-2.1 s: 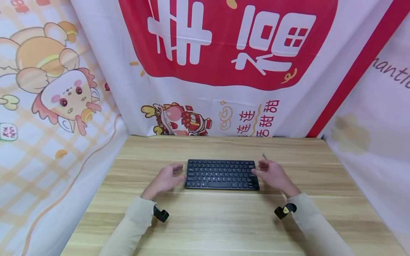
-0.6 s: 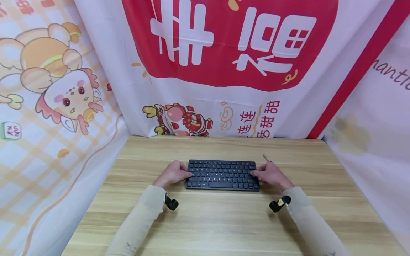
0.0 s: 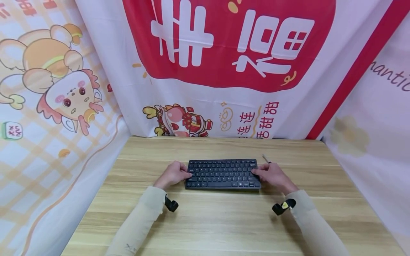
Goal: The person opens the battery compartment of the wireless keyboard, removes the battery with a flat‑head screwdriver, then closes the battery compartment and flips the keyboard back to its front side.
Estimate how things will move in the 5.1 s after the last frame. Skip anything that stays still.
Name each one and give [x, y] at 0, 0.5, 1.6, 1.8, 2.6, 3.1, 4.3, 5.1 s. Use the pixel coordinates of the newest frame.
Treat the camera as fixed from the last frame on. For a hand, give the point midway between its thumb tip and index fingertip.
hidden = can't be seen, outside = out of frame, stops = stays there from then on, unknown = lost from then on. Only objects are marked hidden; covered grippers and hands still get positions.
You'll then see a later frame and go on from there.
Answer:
black wireless keyboard: [223, 174] [227, 168] [221, 168] [220, 168] [215, 152] [206, 141] [207, 149] [219, 164]
left hand: [187, 174] [192, 170] [229, 172] [228, 171] [218, 149] [201, 136] [191, 144] [184, 162]
right hand: [250, 171] [254, 164] [249, 163] [249, 162] [247, 158] [242, 164] [232, 171] [250, 170]

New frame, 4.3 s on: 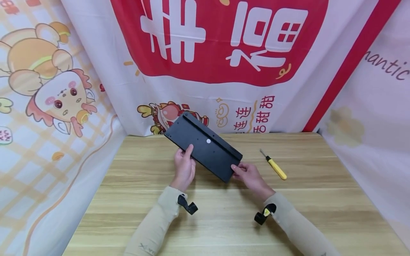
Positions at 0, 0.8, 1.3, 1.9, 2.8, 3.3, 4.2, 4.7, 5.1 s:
black wireless keyboard: [204, 146] [216, 161] [218, 172] stops
left hand: [187, 142] [181, 160] [182, 176] [184, 182] [183, 176] [188, 163] [191, 164] stops
right hand: [229, 167] [247, 166] [248, 172] [248, 173] [249, 171] [245, 161] [236, 163] stops

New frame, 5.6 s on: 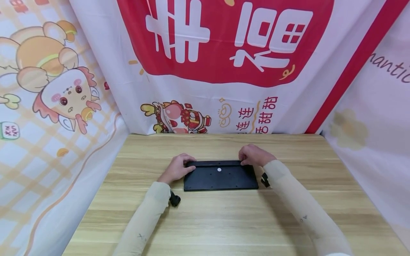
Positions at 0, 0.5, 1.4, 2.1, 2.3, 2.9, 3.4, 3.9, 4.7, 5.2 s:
small black battery cover: hidden [238, 162] [237, 162] [239, 162] [239, 162] [241, 162] [241, 161] [243, 155] stops
right hand: [238, 163] [237, 163] [237, 163] [238, 162] [238, 162] [239, 161] [240, 161] [242, 156] stops

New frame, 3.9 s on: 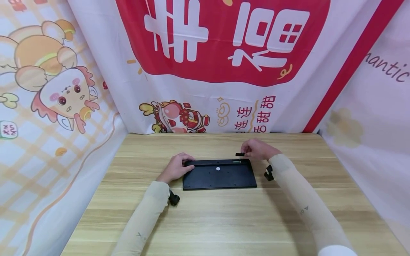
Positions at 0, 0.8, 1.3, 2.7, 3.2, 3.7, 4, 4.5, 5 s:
yellow-handled flat-head screwdriver: hidden hidden hidden [273, 164] [272, 163] [271, 160] [270, 158] [261, 156] [255, 154]
right hand: [241, 155] [243, 155] [241, 153] [269, 164] [268, 164] [269, 163] [268, 161] [260, 158] [253, 156]

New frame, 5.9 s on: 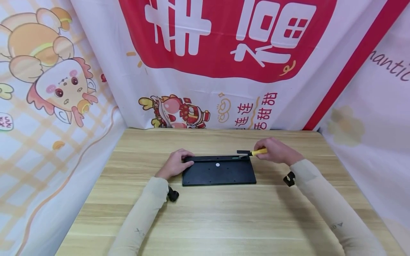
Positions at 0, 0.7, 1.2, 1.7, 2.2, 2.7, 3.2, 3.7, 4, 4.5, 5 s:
yellow-handled flat-head screwdriver: [256, 153] [255, 150] [248, 148] [253, 148] [258, 153] [258, 154] [258, 154] [258, 154] [255, 152] [260, 149] [258, 151]

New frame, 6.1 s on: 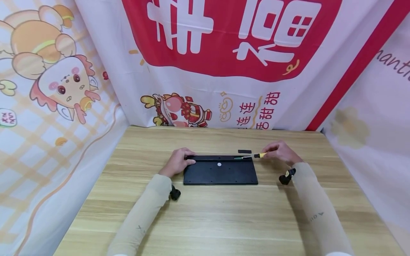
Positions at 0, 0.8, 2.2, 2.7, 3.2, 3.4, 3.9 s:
yellow-handled flat-head screwdriver: [261, 155] [261, 154] [256, 149] [271, 148] [277, 151] [277, 152] [277, 155]
right hand: [259, 154] [258, 154] [252, 149] [268, 148] [274, 151] [274, 152] [274, 156]

